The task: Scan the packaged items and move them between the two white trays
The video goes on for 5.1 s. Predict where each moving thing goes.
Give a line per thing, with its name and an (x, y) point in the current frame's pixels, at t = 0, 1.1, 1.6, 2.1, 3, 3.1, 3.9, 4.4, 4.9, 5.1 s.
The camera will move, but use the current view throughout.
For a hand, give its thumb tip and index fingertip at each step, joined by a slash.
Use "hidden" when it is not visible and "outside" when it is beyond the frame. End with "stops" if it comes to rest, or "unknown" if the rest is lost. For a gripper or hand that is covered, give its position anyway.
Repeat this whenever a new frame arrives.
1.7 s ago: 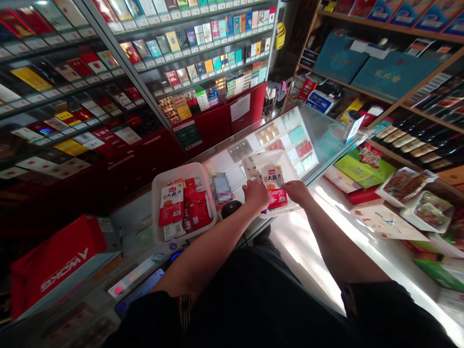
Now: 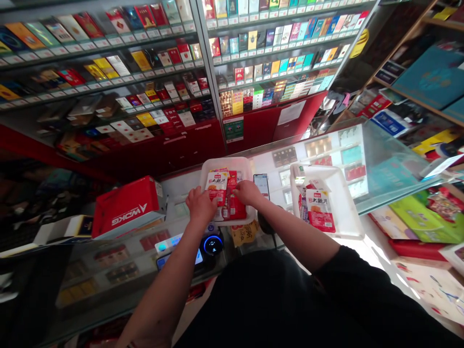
white and red snack packet: (217, 188) (214, 186) (216, 184) (231, 177) (272, 181) (277, 181) (320, 196) (323, 205) (318, 208) (318, 208)
left hand: (216, 198)/(211, 194) (214, 200)/(208, 198) (206, 190)/(206, 191) (222, 185)/(224, 187) (259, 185)/(260, 188) (264, 184)/(265, 187) (310, 199)/(307, 202) (320, 205)/(311, 204) (312, 202)/(308, 202) (288, 198)/(285, 199)
right hand: (233, 190)/(236, 193) (219, 189)/(221, 191) (226, 188)/(228, 192) (245, 183)/(246, 187) (285, 186)/(281, 190) (289, 185)/(286, 189) (329, 198)/(324, 198) (331, 203)/(328, 205) (316, 189)/(314, 190) (298, 184)/(296, 185)

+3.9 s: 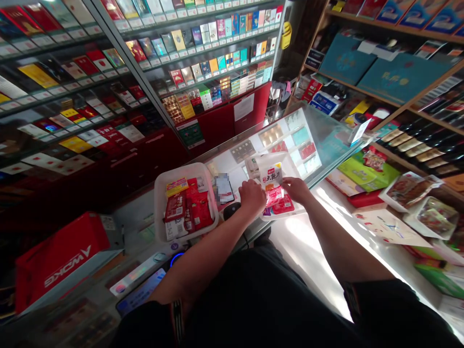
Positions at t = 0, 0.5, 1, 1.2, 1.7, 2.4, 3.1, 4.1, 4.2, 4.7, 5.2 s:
white and red snack packet: (273, 184) (278, 191) stops
small yellow snack packet: (176, 187) (176, 187) (176, 187) (176, 187) (176, 187) (175, 187) (179, 185) (209, 185) (212, 186) (219, 190) (222, 191)
left hand: (262, 190)/(262, 192) (273, 193)/(267, 194) (262, 193)/(260, 194) (240, 196)/(239, 197) (189, 202)/(188, 201) (176, 195)/(172, 193) (171, 193)/(170, 189) (200, 199)/(197, 185) (204, 200)/(199, 186) (213, 206)/(205, 192) (218, 207)/(210, 194)
right hand: (281, 183)/(278, 184) (285, 187)/(284, 189) (268, 179)/(268, 179) (250, 178)/(250, 179) (208, 188)/(209, 189) (182, 192)/(185, 187) (190, 185)/(190, 185) (226, 188)/(217, 183) (228, 189)/(220, 184) (232, 191)/(229, 186) (237, 192)/(233, 187)

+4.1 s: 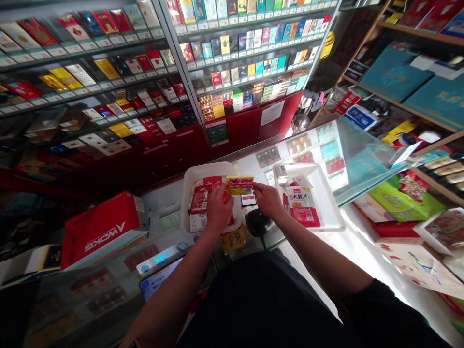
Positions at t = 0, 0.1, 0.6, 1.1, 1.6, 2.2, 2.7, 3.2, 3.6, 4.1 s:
small yellow snack packet: (239, 185) (241, 186) (247, 191) (250, 192) (273, 186) (308, 192) (312, 212) (310, 213) (314, 214) (314, 214)
left hand: (230, 197)/(228, 183) (234, 198)/(231, 184) (241, 206)/(234, 190) (246, 208)/(238, 193) (270, 207)/(260, 187) (319, 202)/(305, 191) (326, 212)/(316, 215) (318, 221)/(311, 213) (242, 211)/(241, 207) (194, 213)/(193, 210)
right hand: (257, 190)/(247, 184) (258, 192)/(250, 185) (262, 195)/(258, 189) (268, 196)/(262, 191) (295, 192)/(287, 185) (333, 192)/(320, 191) (329, 203)/(324, 210) (316, 194)/(310, 194) (260, 193)/(261, 188) (216, 199)/(221, 199)

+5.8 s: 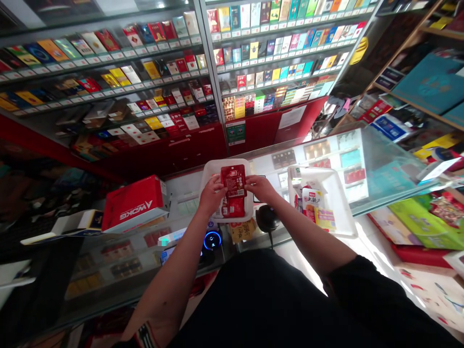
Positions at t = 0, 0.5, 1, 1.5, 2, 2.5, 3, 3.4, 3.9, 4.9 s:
dark red snack packet: (233, 181) (258, 184) (265, 186) (265, 189) (277, 181) (302, 183) (318, 194) (321, 202) (315, 198) (322, 201)
left hand: (227, 188)/(229, 189) (248, 190)/(249, 192) (254, 192)/(256, 194) (255, 192)/(257, 193) (268, 184)/(270, 186) (295, 186)/(295, 189) (316, 197)/(313, 202) (326, 209)/(319, 206) (316, 205)/(313, 202) (242, 209)/(241, 211)
right hand: (245, 187)/(243, 189) (269, 189)/(263, 191) (274, 191)/(268, 192) (275, 194)/(271, 196) (289, 188)/(286, 191) (317, 190)/(313, 192) (334, 197)/(329, 199) (334, 202)/(334, 207) (317, 192)/(315, 192) (239, 191)/(238, 185)

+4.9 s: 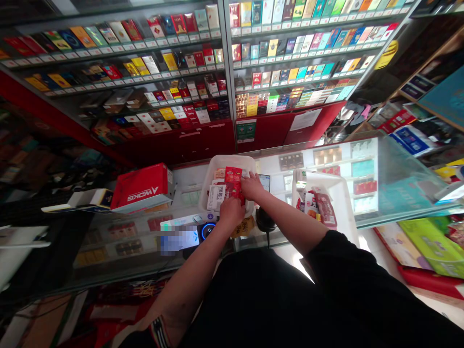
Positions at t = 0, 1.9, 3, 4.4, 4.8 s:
bright red snack packet: (235, 194) (246, 167) (266, 184) (321, 191) (330, 201)
left hand: (242, 205)/(241, 207) (251, 176)/(248, 173) (258, 187)/(259, 189) (313, 192)/(314, 196) (325, 201)/(327, 204)
right hand: (242, 187)/(241, 181) (259, 184)/(258, 188) (284, 194)/(280, 195) (336, 212)/(333, 216) (339, 217)/(337, 222)

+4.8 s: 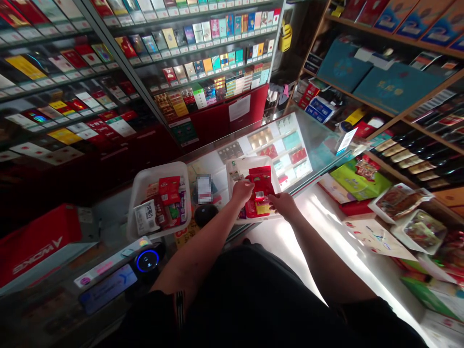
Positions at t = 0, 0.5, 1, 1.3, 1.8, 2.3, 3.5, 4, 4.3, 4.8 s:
small white snack packet: (146, 217) (146, 217) (146, 217) (146, 217) (146, 217) (148, 218) (154, 204) (181, 197) (189, 194) (197, 198)
left hand: (254, 185)/(255, 188) (258, 186)/(259, 187) (222, 190)/(222, 186) (187, 200)/(188, 196) (139, 213)/(142, 206) (136, 214)/(144, 200) (132, 203)/(137, 203) (161, 198)/(166, 198) (171, 196)/(177, 196) (180, 194)/(183, 195)
right hand: (266, 196)/(267, 201) (267, 192)/(271, 187) (235, 187)/(238, 183) (209, 192)/(212, 187) (163, 223)/(166, 222) (159, 231)/(165, 226) (173, 200)/(172, 201) (199, 190)/(194, 192) (208, 189)/(204, 192) (214, 194)/(211, 196)

